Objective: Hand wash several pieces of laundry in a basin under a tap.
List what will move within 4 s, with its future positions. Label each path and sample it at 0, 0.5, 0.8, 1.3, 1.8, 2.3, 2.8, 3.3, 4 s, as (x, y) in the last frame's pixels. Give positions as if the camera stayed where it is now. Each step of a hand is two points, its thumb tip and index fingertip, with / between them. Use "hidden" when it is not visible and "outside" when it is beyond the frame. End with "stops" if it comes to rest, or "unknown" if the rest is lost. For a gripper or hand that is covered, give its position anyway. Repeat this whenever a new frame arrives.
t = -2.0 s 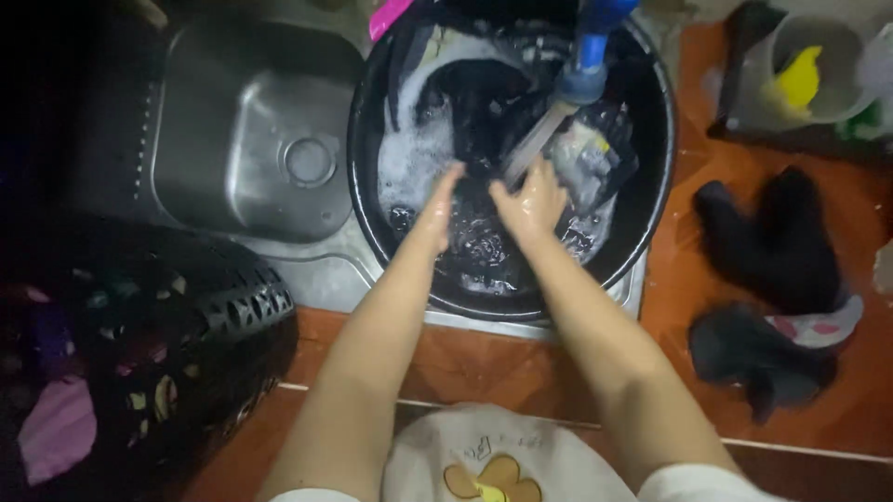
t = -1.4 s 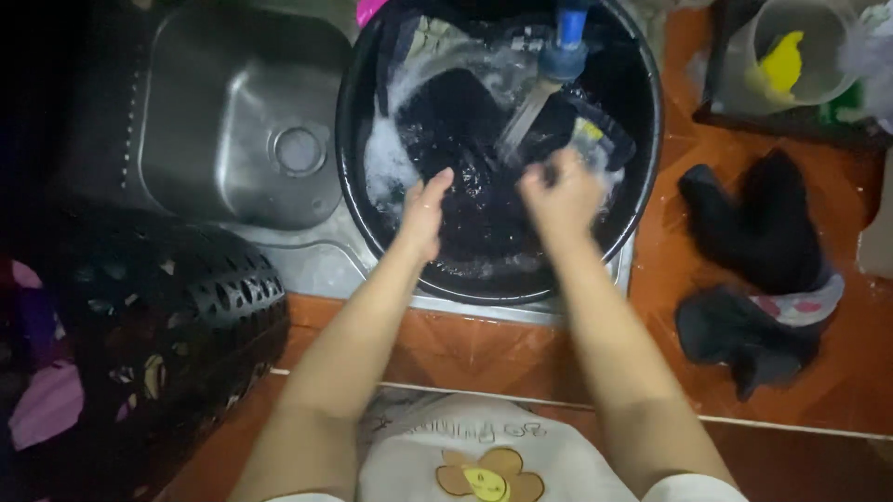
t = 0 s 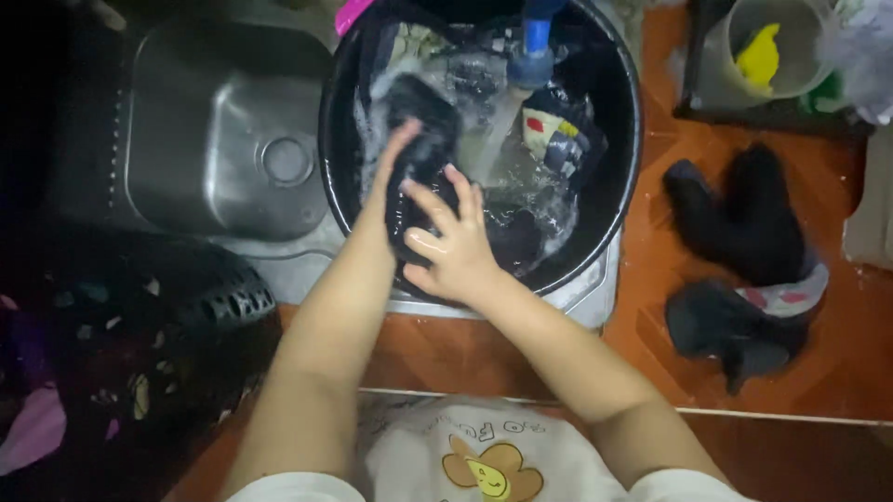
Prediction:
dark navy cloth with red leaf patch: (426, 174) (452, 190) (452, 206) (451, 191) (472, 185) (464, 181) (461, 182) (447, 190) (395, 167)
left hand: (399, 138)/(426, 136) (410, 174)/(382, 161) (433, 202)/(407, 193) (414, 165)/(410, 165) (446, 147)/(460, 149) (442, 181)/(408, 163) (424, 164)/(424, 167) (392, 192)/(427, 175) (323, 169)/(366, 125)
right hand: (413, 264)/(422, 245) (491, 219)/(494, 178) (429, 190)/(441, 143) (448, 174)/(463, 159) (483, 172)/(491, 165) (454, 204)/(476, 142) (455, 202)/(490, 144) (416, 241)/(420, 193) (481, 189)/(483, 165)

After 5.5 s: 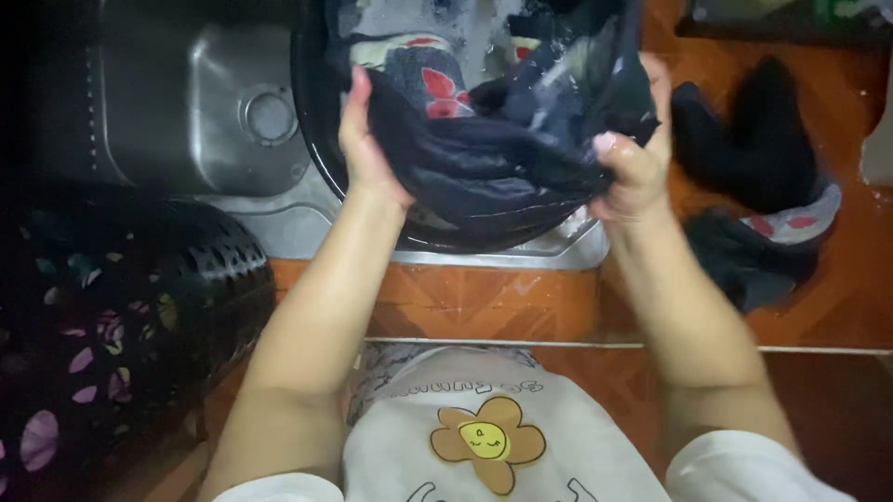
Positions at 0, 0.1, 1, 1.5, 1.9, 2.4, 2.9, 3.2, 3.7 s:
dark navy cloth with red leaf patch: (488, 146) (499, 147) (548, 193) (857, 219) (764, 216) (755, 207) stops
patchwork cloth with red leaf and white squares: outside outside outside outside outside (454, 127) (465, 142) (433, 103) (443, 101)
left hand: (355, 75)/(419, 62) (377, 66)/(436, 63) (485, 129)/(508, 139) (694, 131)/(684, 160) (640, 178)/(619, 192) (451, 174)/(430, 116) (442, 134)/(413, 105) (373, 88)/(418, 86) (420, 109)/(398, 98)
right hand: (608, 137)/(613, 75) (598, 151)/(615, 67) (533, 255)/(524, 214) outside (869, 178)/outside (456, 173)/(474, 114) (456, 131)/(462, 97) (387, 152)/(409, 118) (489, 156)/(498, 80)

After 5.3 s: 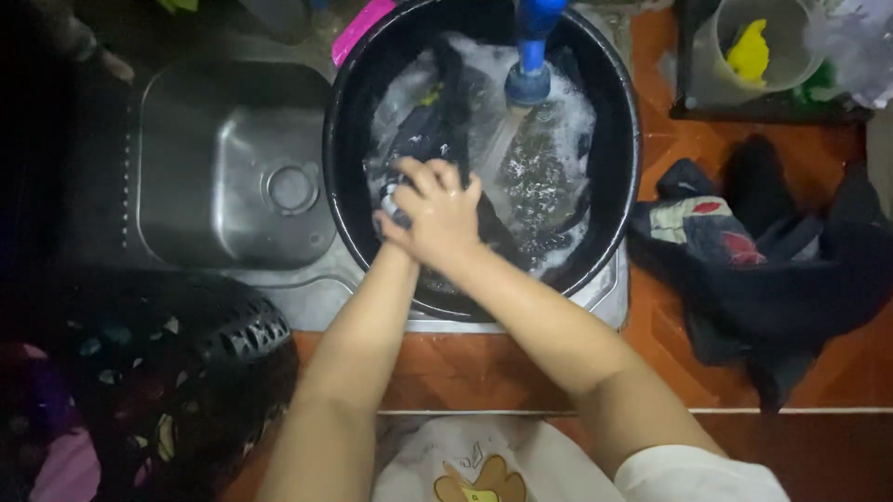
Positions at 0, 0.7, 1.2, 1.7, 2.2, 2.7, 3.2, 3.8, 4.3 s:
patchwork cloth with red leaf and white squares: (426, 160) (472, 192) (472, 233) (441, 187) (419, 182) (447, 218) (479, 240) (461, 196) (424, 186)
left hand: (439, 193)/(424, 166) (498, 206)/(469, 151) (453, 160)/(428, 161) (397, 136)/(415, 146) (383, 157)/(394, 145) (412, 199)/(374, 158) (478, 195)/(453, 170) (429, 194)/(406, 208) (395, 183)/(431, 173)
right hand: (388, 225)/(401, 204) (495, 191)/(512, 147) (507, 188)/(516, 167) (452, 221)/(458, 193) (403, 250)/(402, 217) (489, 217)/(506, 161) (503, 181)/(511, 167) (481, 194)/(498, 154) (420, 239)/(427, 195)

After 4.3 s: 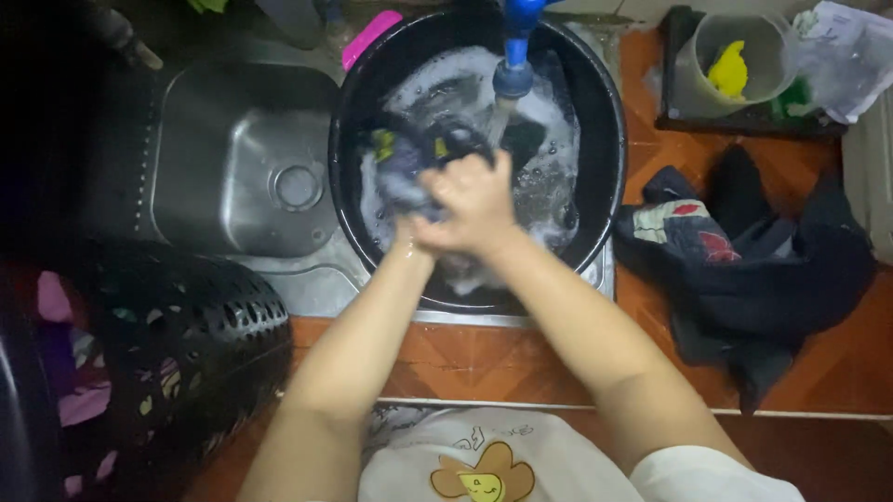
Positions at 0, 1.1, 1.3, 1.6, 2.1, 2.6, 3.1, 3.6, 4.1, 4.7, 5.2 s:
patchwork cloth with red leaf and white squares: (426, 174) (481, 221) (479, 209) (457, 181) (425, 189) (444, 183) (457, 190) (470, 180) (477, 157) (485, 165) (520, 186)
left hand: (397, 174)/(432, 166) (474, 154)/(451, 133) (470, 135)/(443, 112) (420, 151)/(395, 150) (392, 177)/(413, 168) (419, 187)/(349, 130) (449, 232)/(413, 173) (456, 259)/(426, 159) (418, 165)/(406, 127) (434, 161)/(454, 147) (438, 170)/(487, 160)
right hand: (419, 223)/(428, 180) (493, 145)/(510, 120) (497, 146)/(511, 126) (486, 161)/(503, 150) (407, 229)/(431, 223) (511, 210)/(523, 175) (494, 218)/(495, 167) (507, 187)/(516, 180) (528, 183)/(545, 176) (576, 151)/(508, 133) (619, 163)/(583, 136)

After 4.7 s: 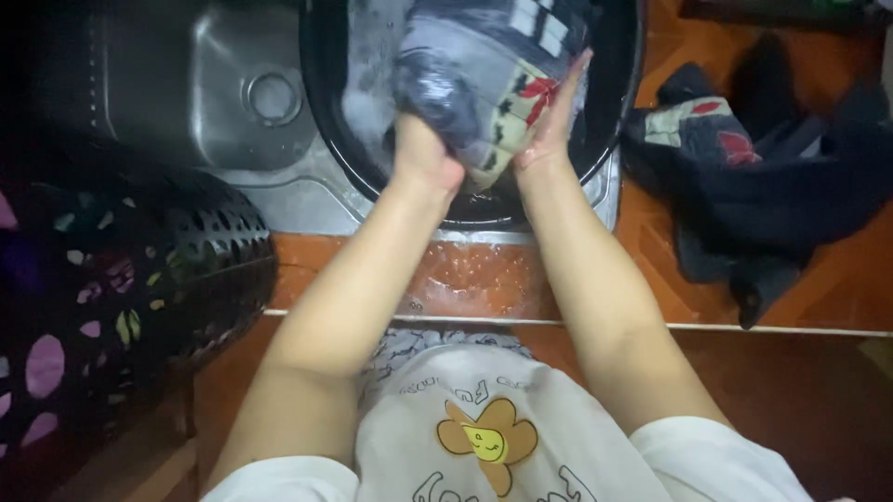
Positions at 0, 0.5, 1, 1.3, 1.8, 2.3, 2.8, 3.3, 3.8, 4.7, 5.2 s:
patchwork cloth with red leaf and white squares: (488, 84) (528, 108) (574, 113) (860, 97) (818, 120) (758, 128) stops
grey and cream patchwork cloth: hidden hidden (453, 97) (453, 97) (453, 97) (453, 97) (453, 97) (453, 97) (451, 89) (467, 79) (471, 78)
left hand: (429, 72)/(453, 58) (435, 87)/(490, 76) (489, 91)/(544, 84) (692, 54)/(726, 65) (524, 117)/(510, 104) (429, 320)/(451, 296) (391, 185)/(388, 153) (426, 110)/(386, 99) (424, 89)/(419, 91) (471, 116)/(442, 109) (467, 102)/(430, 43)
right hand: (592, 64)/(515, 46) (639, 77)/(601, 45) (701, 63)/(634, 42) outside outside/(878, 145) (512, 297)/(478, 279) (468, 301)/(435, 282) (486, 109)/(529, 50) (467, 89)/(518, 50) (524, 77)/(542, 34) (504, 52)/(525, 20)

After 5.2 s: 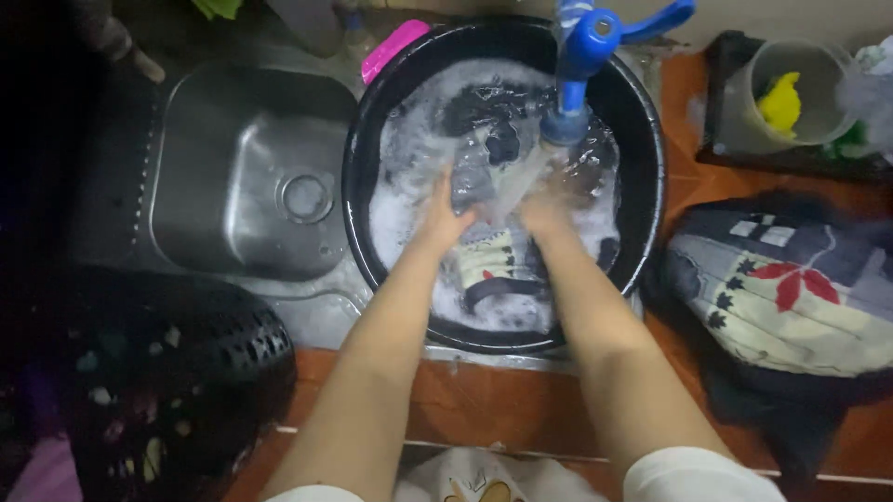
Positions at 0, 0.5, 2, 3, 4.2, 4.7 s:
grey and cream patchwork cloth: (491, 216) (493, 235) (484, 239) (464, 219) (521, 231) (530, 242)
left hand: (480, 212)/(447, 159) (426, 168)/(440, 169) (452, 200)/(430, 188) (393, 197)/(434, 183) (431, 218)/(468, 202) (495, 203)/(523, 215)
right hand: (517, 173)/(537, 145) (486, 171)/(508, 135) (482, 232)/(492, 220) (553, 166)/(487, 153) (662, 198)/(597, 152) (565, 272)/(566, 236)

